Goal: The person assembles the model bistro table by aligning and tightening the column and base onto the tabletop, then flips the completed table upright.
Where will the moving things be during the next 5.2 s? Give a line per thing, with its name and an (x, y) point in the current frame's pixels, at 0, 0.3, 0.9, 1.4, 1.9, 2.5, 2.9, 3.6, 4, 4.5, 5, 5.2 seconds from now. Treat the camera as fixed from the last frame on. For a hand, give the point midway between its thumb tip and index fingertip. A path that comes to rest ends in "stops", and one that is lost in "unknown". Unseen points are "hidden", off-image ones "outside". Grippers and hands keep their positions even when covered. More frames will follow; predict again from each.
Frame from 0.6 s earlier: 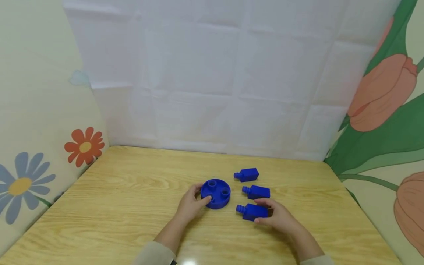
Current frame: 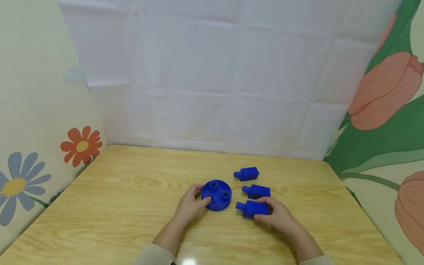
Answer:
blue threaded table leg: (254, 209) (252, 197) (243, 191) (235, 184) (232, 184) (229, 185) (228, 186) (230, 186) (230, 187) (232, 187) stops
right hand: (241, 208) (237, 195) (225, 183) (219, 175) (216, 174) (212, 178) (210, 178) (216, 176) (219, 175) (219, 177) (222, 178) (224, 179)

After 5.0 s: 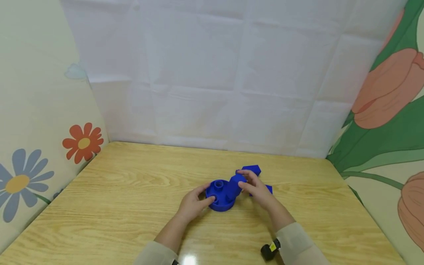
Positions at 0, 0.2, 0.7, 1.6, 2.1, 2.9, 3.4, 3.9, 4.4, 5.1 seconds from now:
right hand: (224, 176) (226, 178) (230, 183) (227, 184) (221, 188) (212, 183) (213, 181) (212, 179) (214, 176) (222, 178)

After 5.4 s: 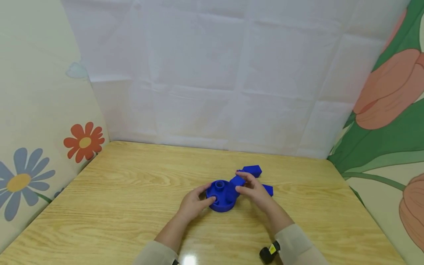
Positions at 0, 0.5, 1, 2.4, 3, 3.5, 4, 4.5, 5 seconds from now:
blue threaded table leg: (235, 187) (236, 190) (236, 190) (236, 190) (232, 190) (230, 190) (230, 190) (221, 189) (220, 190)
right hand: (222, 179) (227, 182) (225, 182) (223, 182) (231, 179) (250, 183) (249, 189) (250, 185) (246, 184)

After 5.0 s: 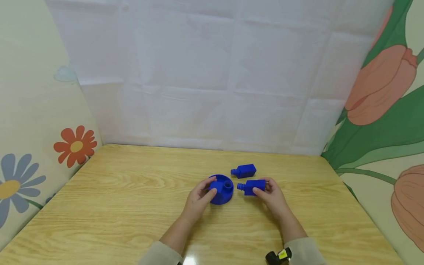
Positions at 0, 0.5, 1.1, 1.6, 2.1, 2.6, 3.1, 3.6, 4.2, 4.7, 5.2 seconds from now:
blue threaded table leg: (253, 188) (252, 182) (243, 186) (236, 187) (231, 187) (229, 187) (228, 187) (228, 188) (229, 188) (231, 189) (233, 189)
right hand: (242, 183) (240, 177) (230, 178) (219, 180) (213, 181) (211, 182) (211, 182) (212, 181) (213, 179) (222, 177) (224, 179)

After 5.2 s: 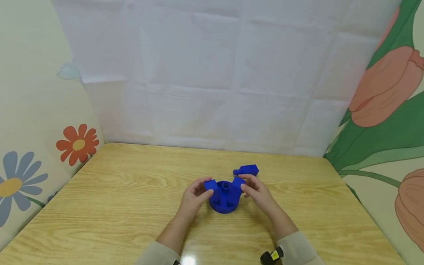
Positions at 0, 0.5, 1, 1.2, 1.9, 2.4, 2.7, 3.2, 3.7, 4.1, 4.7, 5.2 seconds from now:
right hand: (226, 180) (225, 181) (231, 183) (231, 185) (223, 189) (227, 189) (222, 190) (214, 187) (217, 184) (214, 183) (217, 181) (221, 182)

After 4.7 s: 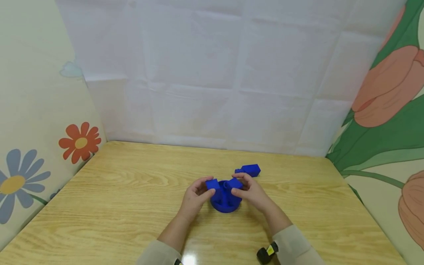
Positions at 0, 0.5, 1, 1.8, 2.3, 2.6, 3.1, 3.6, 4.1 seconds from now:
blue threaded table leg: (214, 188) (215, 189) (215, 189) (215, 189) (215, 189) (215, 189) (214, 188) (212, 184) (210, 179)
blue threaded table leg: (235, 189) (235, 190) (238, 190) (239, 194) (238, 194) (239, 195) (238, 195) (232, 193) (225, 193)
left hand: (200, 183) (201, 183) (201, 183) (201, 183) (200, 183) (201, 183) (200, 182) (195, 175) (192, 169)
right hand: (218, 181) (222, 181) (225, 182) (229, 188) (224, 187) (224, 188) (224, 188) (220, 188) (216, 189)

